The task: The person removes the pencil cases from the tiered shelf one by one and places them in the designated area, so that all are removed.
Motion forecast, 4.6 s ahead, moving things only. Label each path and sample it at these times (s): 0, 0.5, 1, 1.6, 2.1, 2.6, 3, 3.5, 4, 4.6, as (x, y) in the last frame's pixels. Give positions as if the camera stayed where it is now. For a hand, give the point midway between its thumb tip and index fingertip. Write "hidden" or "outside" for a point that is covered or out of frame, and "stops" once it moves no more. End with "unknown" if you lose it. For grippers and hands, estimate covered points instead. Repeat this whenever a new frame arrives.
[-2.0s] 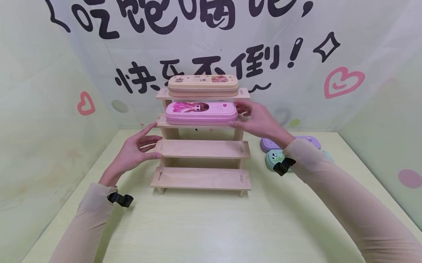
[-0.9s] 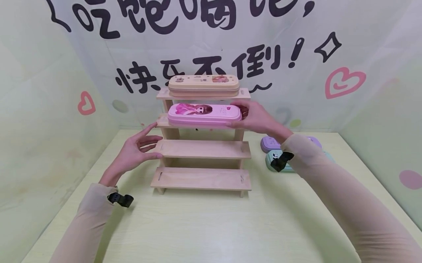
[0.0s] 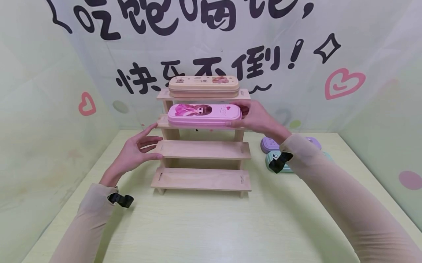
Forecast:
pink pencil case with girl picture: (204, 114) (206, 118) (213, 122) (230, 130) (251, 140) (274, 147) (297, 154) (313, 170) (312, 180) (311, 181)
right hand: (229, 115) (231, 117) (240, 121) (258, 128) (280, 139) (305, 148) (329, 156) (345, 172) (342, 180) (340, 180)

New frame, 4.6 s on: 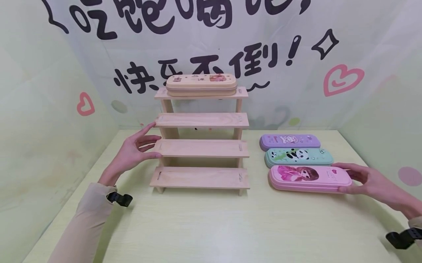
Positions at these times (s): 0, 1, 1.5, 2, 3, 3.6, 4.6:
right hand: (339, 177) (338, 178) (338, 179) (339, 177) (304, 151) (266, 129) (242, 89)

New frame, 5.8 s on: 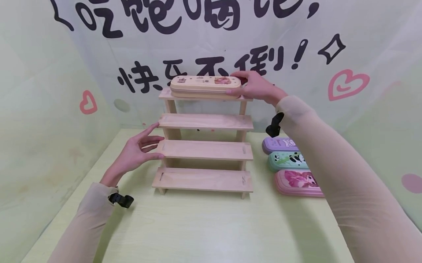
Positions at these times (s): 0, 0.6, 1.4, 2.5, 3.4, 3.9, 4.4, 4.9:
peach pencil case with cartoon pictures: (206, 85) (206, 87) (201, 87) (202, 107) (222, 130) (236, 147) (251, 162) (271, 176)
right hand: (228, 84) (229, 85) (223, 87) (231, 105) (251, 129) (266, 146) (282, 160) (302, 176)

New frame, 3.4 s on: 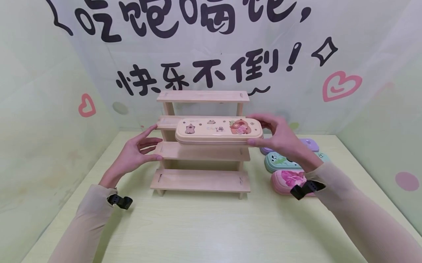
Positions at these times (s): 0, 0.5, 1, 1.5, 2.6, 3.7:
peach pencil case with cartoon pictures: (219, 131) (233, 148) (247, 161) (267, 175) (320, 208) (323, 208)
right hand: (247, 129) (262, 146) (277, 159) (297, 175) (354, 209) (355, 208)

